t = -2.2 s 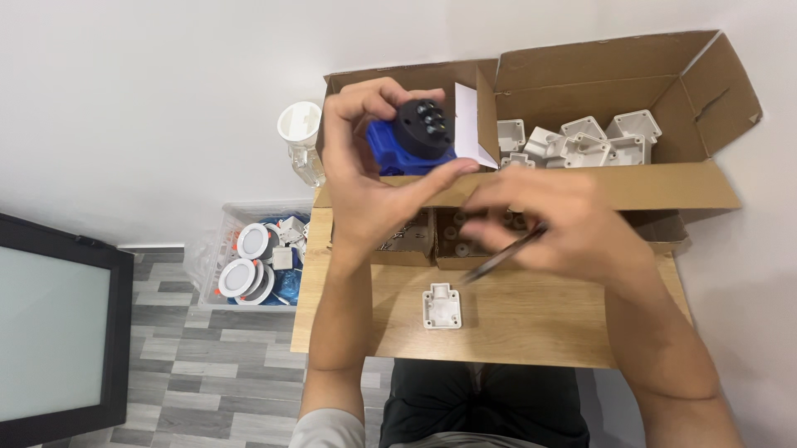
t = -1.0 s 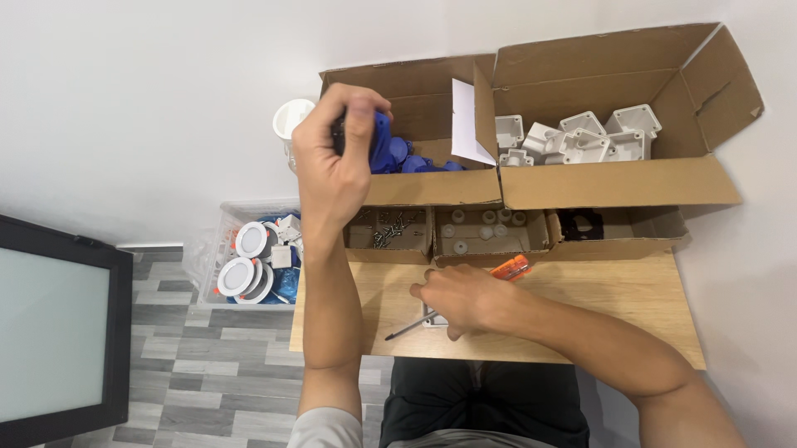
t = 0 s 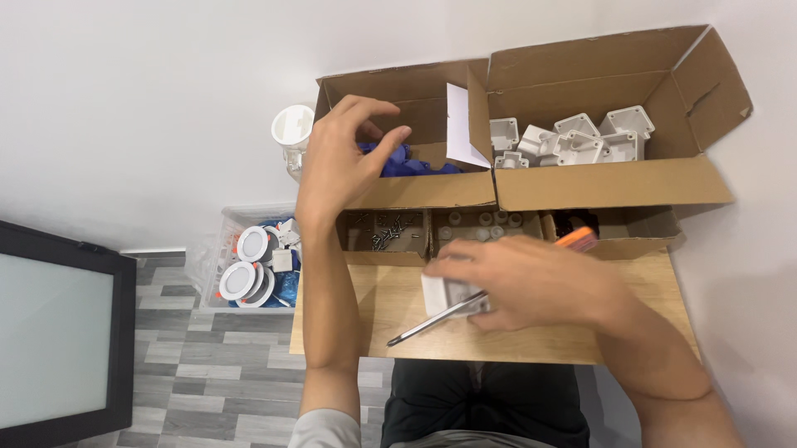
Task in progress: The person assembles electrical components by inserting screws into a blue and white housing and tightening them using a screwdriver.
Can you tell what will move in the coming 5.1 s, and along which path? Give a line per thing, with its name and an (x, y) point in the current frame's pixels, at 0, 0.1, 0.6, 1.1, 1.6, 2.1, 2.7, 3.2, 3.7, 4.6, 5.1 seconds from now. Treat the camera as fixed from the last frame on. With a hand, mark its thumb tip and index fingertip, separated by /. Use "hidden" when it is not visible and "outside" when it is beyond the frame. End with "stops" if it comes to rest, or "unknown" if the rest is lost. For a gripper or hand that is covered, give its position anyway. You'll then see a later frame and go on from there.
white plastic housing: (451, 294) (458, 269) (477, 209) (477, 185) (476, 170) (473, 167) (480, 174) (473, 173) (468, 176) (472, 188) (474, 188)
orange-handled screwdriver: (488, 290) (507, 276) (524, 248) (523, 240) (579, 206) (545, 213) (554, 229) (549, 230) (540, 237) (606, 206) (601, 195)
left hand: (406, 130)/(398, 113) (414, 135)/(409, 126) (480, 228)/(492, 146) (470, 208)/(475, 120) (456, 196)/(469, 122) (458, 168)/(495, 169) (448, 213)/(469, 127) (464, 207)/(466, 126) (474, 211)/(468, 130) (476, 221)/(486, 163) (477, 221)/(487, 163)
right hand: (483, 315)/(432, 280) (489, 293)/(443, 245) (484, 235)/(473, 187) (490, 205)/(477, 163) (509, 185)/(483, 156) (479, 204)/(501, 131) (488, 208)/(536, 155) (482, 198)/(538, 163) (476, 208)/(528, 161) (532, 178)/(519, 160) (532, 180)/(515, 161)

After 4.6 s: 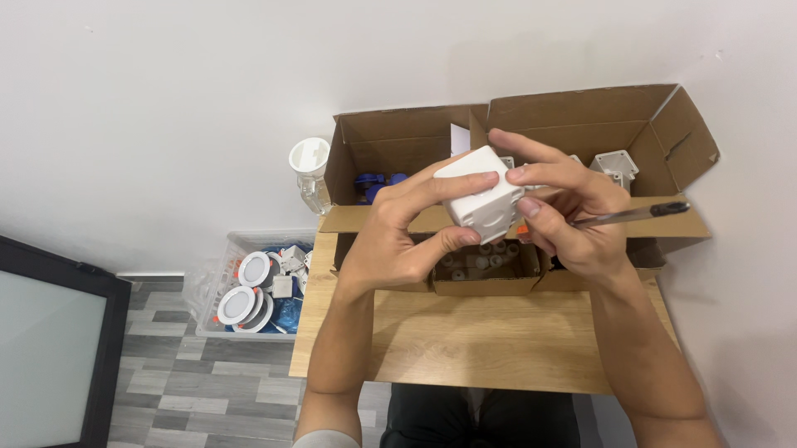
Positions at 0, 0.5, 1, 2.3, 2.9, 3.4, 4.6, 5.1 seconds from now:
orange-handled screwdriver: (590, 221) (587, 213) (584, 211) (582, 208) (582, 208) (577, 207) (572, 204) (566, 208)
left hand: (479, 232)/(488, 182) (480, 232)/(489, 182) (482, 231)/(491, 181) (482, 228)/(491, 180) (480, 228)/(491, 181) (477, 227)/(488, 181) (475, 223)/(488, 178) (473, 213)/(485, 165)
right hand: (528, 198)/(516, 182) (528, 200)/(512, 184) (524, 198)/(510, 185) (519, 203)/(510, 184) (520, 203)/(511, 182) (517, 202)/(509, 183) (519, 195)/(506, 183) (502, 208)/(502, 171)

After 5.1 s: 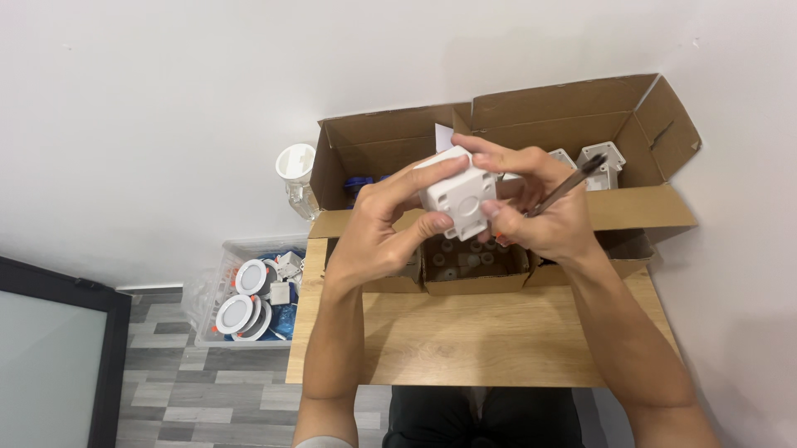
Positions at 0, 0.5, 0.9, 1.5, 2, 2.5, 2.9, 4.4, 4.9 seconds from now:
white plastic housing: (457, 192) (456, 183) (454, 182) (455, 180) (456, 180) (440, 189) (480, 171) (529, 160) (529, 160)
orange-handled screwdriver: (543, 204) (527, 206) (527, 202) (527, 199) (529, 199) (634, 160) hidden hidden (483, 329)
left hand: (452, 214)/(462, 165) (448, 202)/(456, 153) (450, 203)/(457, 153) (451, 201)/(456, 152) (452, 202)/(457, 154) (462, 232)/(416, 145) (491, 203)/(465, 139) (242, 243)/(223, 233) (260, 300)/(256, 301)
right hand: (481, 207)/(479, 170) (456, 217)/(475, 162) (455, 217)/(474, 164) (457, 215)/(476, 163) (461, 213)/(477, 162) (570, 130)/(550, 133) (500, 203)/(505, 136) unknown

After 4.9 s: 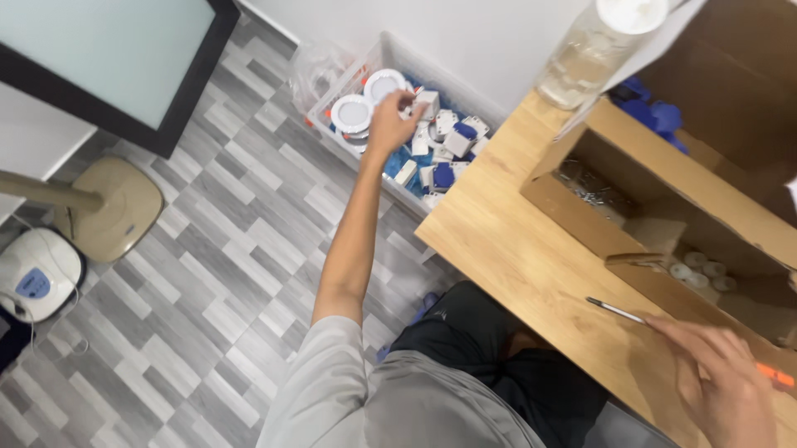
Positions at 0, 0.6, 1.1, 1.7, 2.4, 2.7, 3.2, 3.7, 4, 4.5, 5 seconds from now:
orange-handled screwdriver: (691, 339) (705, 348) (711, 348) (735, 374) (748, 378) stops
assembled blue and white socket: (443, 175) (443, 175) (438, 152) (410, 206) (744, 394) (753, 375) (758, 388) (755, 392) (763, 397) (775, 411) (785, 424)
small white threaded cap: hidden hidden hidden hidden (630, 317) (627, 316) (631, 318) (630, 318) (633, 317) (652, 328) (644, 326)
left hand: (428, 106)/(417, 101) (453, 140)/(434, 136) (449, 170)/(436, 141) (404, 172)/(384, 128) (653, 355)/(681, 331) (661, 343)/(669, 325) (656, 350)/(690, 329) (657, 353)/(676, 334) (659, 356)/(673, 328) (658, 350)/(686, 344) (673, 351)/(687, 339)
right hand: (685, 344)/(655, 322) (698, 336)/(690, 338) (714, 340)/(701, 336) (707, 354)/(727, 353) (583, 339)/(656, 318) (582, 335)/(661, 317) (586, 334)/(658, 320) (584, 336)/(657, 322) (585, 338)/(659, 324) stops

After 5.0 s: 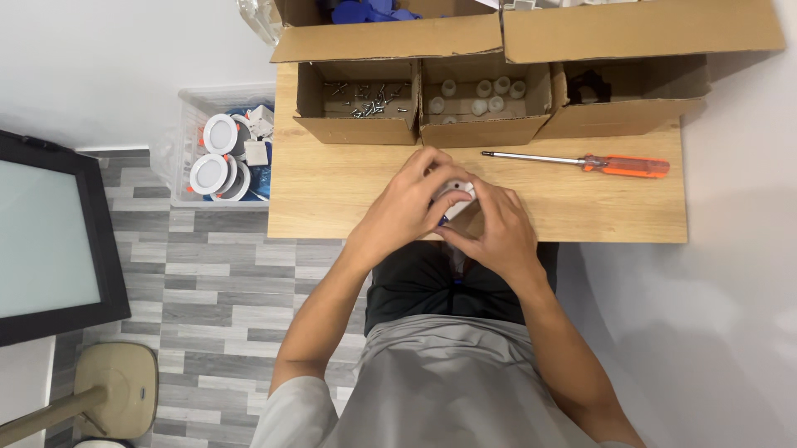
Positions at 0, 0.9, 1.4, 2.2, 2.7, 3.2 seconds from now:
orange-handled screwdriver: (578, 161) (578, 161) (578, 161) (578, 161) (583, 168) (587, 218)
assembled blue and white socket: (453, 200) (447, 198) (447, 196) (453, 202) (441, 206) (433, 214)
small white threaded cap: (457, 187) (423, 122) (444, 105) (436, 109) stops
left hand: (467, 192)/(469, 175) (436, 131)/(432, 119) (452, 114)/(450, 119) (479, 185)/(482, 184) (437, 223)/(458, 204) (442, 235)/(442, 193)
right hand: (438, 228)/(468, 176) (437, 230)/(465, 176) (434, 229)/(464, 175) (468, 227)/(491, 173) (605, 183)/(615, 163) (635, 239)/(637, 228)

